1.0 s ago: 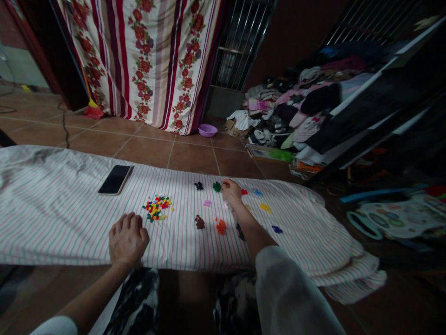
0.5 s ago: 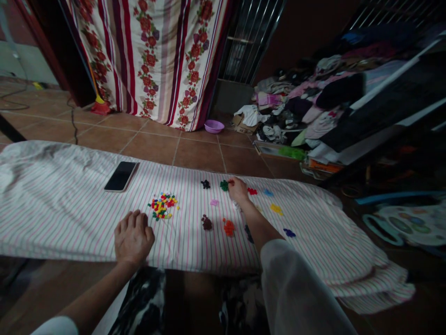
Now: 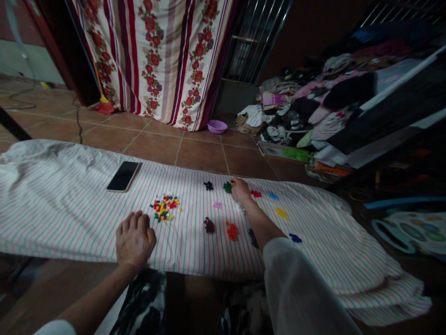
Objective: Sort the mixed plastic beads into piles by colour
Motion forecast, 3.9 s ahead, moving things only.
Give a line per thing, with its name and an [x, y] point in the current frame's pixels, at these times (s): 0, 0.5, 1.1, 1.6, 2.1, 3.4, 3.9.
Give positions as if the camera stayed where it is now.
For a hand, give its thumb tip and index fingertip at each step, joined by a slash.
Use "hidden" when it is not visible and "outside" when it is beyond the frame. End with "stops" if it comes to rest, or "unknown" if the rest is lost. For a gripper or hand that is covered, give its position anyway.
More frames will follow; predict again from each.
small green plastic bead: hidden hidden hidden hidden hidden [165, 199] [198, 193]
right hand: [235, 186]/[229, 182] [234, 185]/[229, 181] [235, 186]/[227, 179] [226, 181]/[220, 175] [170, 206]/[164, 207] [168, 202]/[167, 201] [198, 192]/[200, 197]

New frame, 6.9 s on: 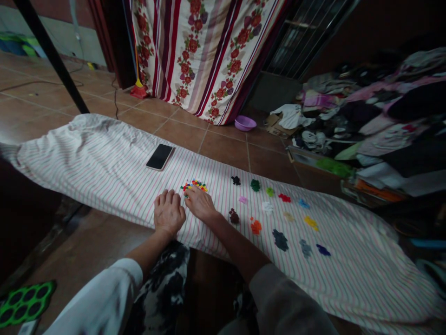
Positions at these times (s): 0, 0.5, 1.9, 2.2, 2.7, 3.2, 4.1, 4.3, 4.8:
small green plastic bead: hidden [182, 193] [231, 187] [263, 189] [261, 189] [262, 189] hidden hidden hidden
right hand: [188, 198]/[184, 197] [185, 197]/[181, 198] [234, 192]/[229, 188] [265, 193]/[261, 186] [260, 193]/[258, 187] [262, 196]/[259, 186] [261, 194]/[258, 186] [262, 193]/[259, 186] [218, 189]/[210, 186]

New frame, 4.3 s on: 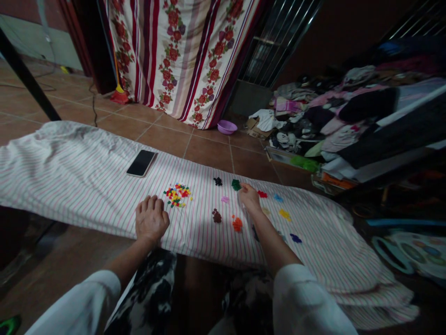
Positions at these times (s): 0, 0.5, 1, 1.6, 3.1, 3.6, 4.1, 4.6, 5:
small green plastic bead: hidden hidden hidden [186, 186] [218, 180] [240, 182] [241, 181] hidden hidden
right hand: [242, 191]/[238, 184] [200, 190]/[193, 188] [189, 189]/[185, 188] [187, 189]/[185, 187] [221, 182]/[220, 179] [241, 183]/[239, 181] [244, 182]/[239, 180] [227, 191]/[221, 186] [181, 208]/[172, 207]

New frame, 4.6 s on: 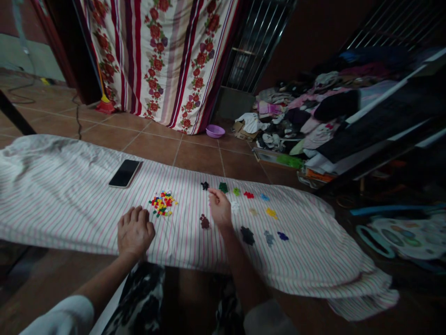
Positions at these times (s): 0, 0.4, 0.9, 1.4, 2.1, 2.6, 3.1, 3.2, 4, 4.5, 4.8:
small green plastic bead: hidden hidden hidden hidden [166, 217] [179, 211] [211, 198] [218, 197] [231, 184] [225, 185] [226, 185]
right hand: [213, 195]/[208, 191] [167, 217]/[158, 216] [166, 214]/[161, 209] [158, 216]/[156, 214] [167, 222]/[162, 217] [183, 216]/[176, 213] [214, 203]/[208, 198] [220, 201]/[216, 195] [234, 186]/[229, 184] [228, 185]/[224, 184] [230, 185]/[224, 183]

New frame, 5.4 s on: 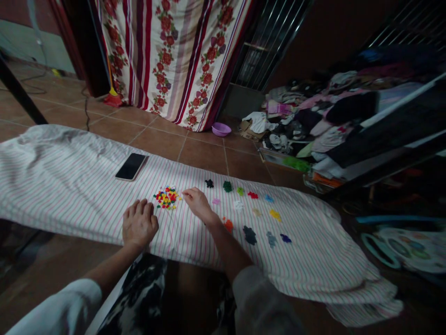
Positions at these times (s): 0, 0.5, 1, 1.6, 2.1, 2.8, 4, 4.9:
small yellow plastic bead: hidden [181, 198] [187, 196] [204, 192] [267, 207] [277, 212] hidden hidden
right hand: [187, 196]/[181, 195] [182, 200]/[179, 200] [187, 199]/[185, 197] [204, 197]/[202, 193] [266, 208]/[262, 204] [281, 214]/[276, 211] [188, 212]/[182, 210] [174, 208]/[173, 207]

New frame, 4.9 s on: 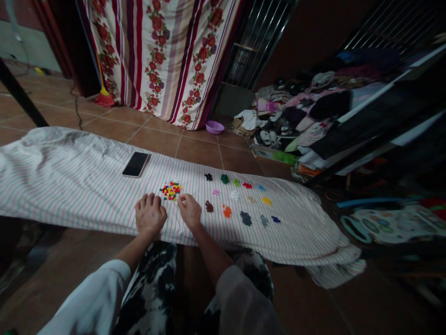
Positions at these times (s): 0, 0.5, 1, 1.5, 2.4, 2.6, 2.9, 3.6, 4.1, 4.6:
small yellow plastic bead: [180, 198] [182, 210] [218, 218] [260, 210] [254, 197] [253, 196] [251, 195] hidden hidden hidden
left hand: [160, 206]/[160, 199] [159, 207]/[159, 202] [161, 207]/[160, 203] [161, 207]/[160, 202] [161, 206]/[160, 200] [161, 206]/[159, 200] [161, 206]/[160, 200] [161, 206]/[160, 200] [167, 203]/[155, 192] [172, 205]/[161, 188]
right hand: [180, 199]/[178, 199] [183, 216]/[181, 212] [217, 223]/[215, 220] [261, 214]/[257, 210] [257, 201]/[251, 196] [256, 201]/[251, 196] [254, 201]/[248, 194] [257, 201]/[251, 192] [213, 202]/[206, 196] [188, 213]/[182, 209]

